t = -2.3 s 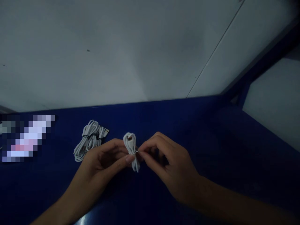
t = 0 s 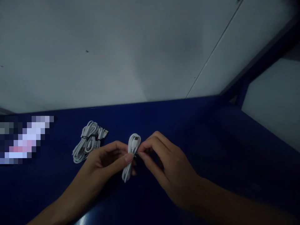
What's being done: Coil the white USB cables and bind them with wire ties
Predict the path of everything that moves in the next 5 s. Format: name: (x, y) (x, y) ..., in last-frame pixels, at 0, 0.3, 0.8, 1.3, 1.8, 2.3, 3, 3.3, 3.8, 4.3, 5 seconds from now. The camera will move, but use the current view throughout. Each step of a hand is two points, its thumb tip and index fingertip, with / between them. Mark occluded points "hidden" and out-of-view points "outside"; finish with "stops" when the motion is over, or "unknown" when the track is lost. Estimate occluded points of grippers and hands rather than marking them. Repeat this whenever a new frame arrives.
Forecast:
white USB cable: (131, 156) (131, 156) (131, 158) (135, 154) (127, 151) (129, 154) (130, 155) (130, 155) (130, 154) (130, 154) (130, 157)
white wire twist tie: (135, 154) (135, 155) (134, 156) (141, 153) (133, 149) (134, 153) (135, 154) (135, 154) (135, 155) (134, 157) (134, 155)
left hand: (132, 157)/(137, 155) (132, 159)/(135, 157) (135, 156)/(138, 162) (137, 159)/(141, 155) (131, 149)/(132, 152) (131, 152)/(134, 156) (134, 153)/(137, 155) (134, 156)/(137, 156) (133, 162)/(130, 159) (133, 161)/(130, 160) (133, 157)/(132, 163)
right hand: (142, 151)/(138, 156) (141, 153)/(138, 157) (141, 153)/(134, 152) (142, 152)/(143, 164) (141, 152)/(138, 150) (146, 149)/(140, 157) (140, 152)/(140, 156) (141, 153)/(143, 161) (136, 155)/(137, 156) (137, 158)/(134, 163) (140, 154)/(137, 161)

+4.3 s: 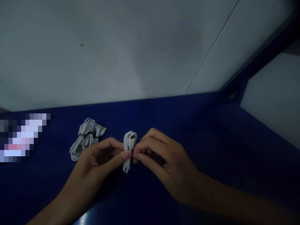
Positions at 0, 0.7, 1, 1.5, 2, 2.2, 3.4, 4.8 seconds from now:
white USB cable: (128, 151) (129, 154) (129, 150) (128, 151) (127, 151) (125, 146) (142, 178) (106, 154)
white wire twist tie: (133, 154) (133, 152) (133, 152) (133, 150) (132, 151) (131, 146) (131, 140) (131, 156)
left hand: (132, 158)/(129, 157) (132, 155)/(132, 160) (134, 154)/(128, 155) (134, 153)/(130, 156) (132, 151)/(129, 154) (126, 147)/(128, 145) (147, 184)/(136, 138) (131, 158)/(127, 164)
right hand: (136, 155)/(133, 160) (139, 151)/(136, 158) (137, 152)/(140, 161) (138, 152)/(138, 159) (135, 153)/(136, 159) (139, 149)/(139, 144) (144, 139)/(141, 141) (130, 157)/(134, 168)

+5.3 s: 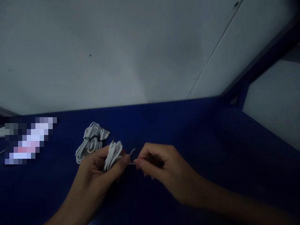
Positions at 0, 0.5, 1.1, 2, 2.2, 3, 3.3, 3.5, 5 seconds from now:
white USB cable: (113, 156) (117, 159) (117, 158) (118, 156) (117, 156) (112, 155) (114, 160) (116, 158) (127, 160)
white wire twist tie: (131, 159) (134, 165) (135, 167) (136, 164) (135, 163) (136, 156) (135, 157) (135, 157) (150, 141)
left hand: (131, 155)/(125, 170) (134, 160)/(127, 171) (135, 166)/(127, 174) (133, 154)/(131, 168) (132, 154)/(132, 167) (134, 156)/(130, 163) (134, 158)/(131, 164) (134, 157)/(133, 163) (128, 148)/(136, 145)
right hand: (133, 161)/(141, 172) (139, 159)/(136, 159) (141, 162)/(138, 158) (140, 161)/(139, 164) (139, 160)/(137, 164) (135, 162)/(136, 159) (137, 158)/(136, 161) (138, 155)/(134, 157) (152, 142)/(152, 144)

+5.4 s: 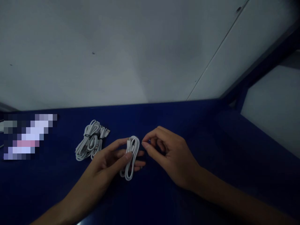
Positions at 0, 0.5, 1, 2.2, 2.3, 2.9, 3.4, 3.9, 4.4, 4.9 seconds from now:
white USB cable: (131, 158) (135, 158) (133, 161) (138, 154) (137, 155) (138, 157) (139, 158) (139, 157) (138, 159) (139, 161)
left hand: (135, 150)/(138, 141) (140, 158)/(141, 141) (141, 160)/(136, 137) (133, 149)/(134, 140) (133, 151)/(133, 142) (136, 158)/(129, 153) (135, 152)/(133, 150) (136, 154)/(138, 145) (136, 153)/(135, 147) (138, 153)/(140, 149)
right hand: (145, 143)/(144, 145) (137, 148)/(140, 148) (135, 154)/(140, 153) (143, 137)/(142, 151) (142, 137)/(139, 151) (139, 141)/(135, 156) (140, 141)/(138, 158) (140, 142)/(136, 157) (137, 148)/(135, 164) (137, 149)/(138, 166)

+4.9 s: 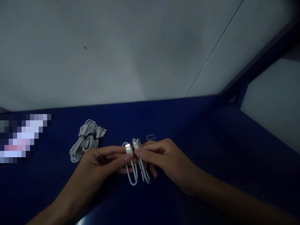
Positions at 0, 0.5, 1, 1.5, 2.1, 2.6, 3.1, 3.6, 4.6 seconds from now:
right hand: (133, 150)/(135, 168) (134, 150)/(135, 167) (133, 150)/(133, 166) (133, 150)/(134, 167) (133, 151)/(129, 166) (133, 151)/(128, 165) (134, 152)/(127, 163) (134, 150)/(132, 166) (134, 150)/(134, 168)

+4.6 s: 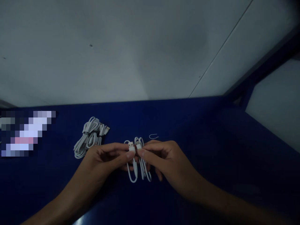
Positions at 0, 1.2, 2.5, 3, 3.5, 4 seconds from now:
right hand: (137, 149)/(136, 166) (137, 149)/(136, 167) (137, 150)/(132, 164) (137, 150)/(132, 163) (137, 149)/(130, 158) (136, 150)/(130, 157)

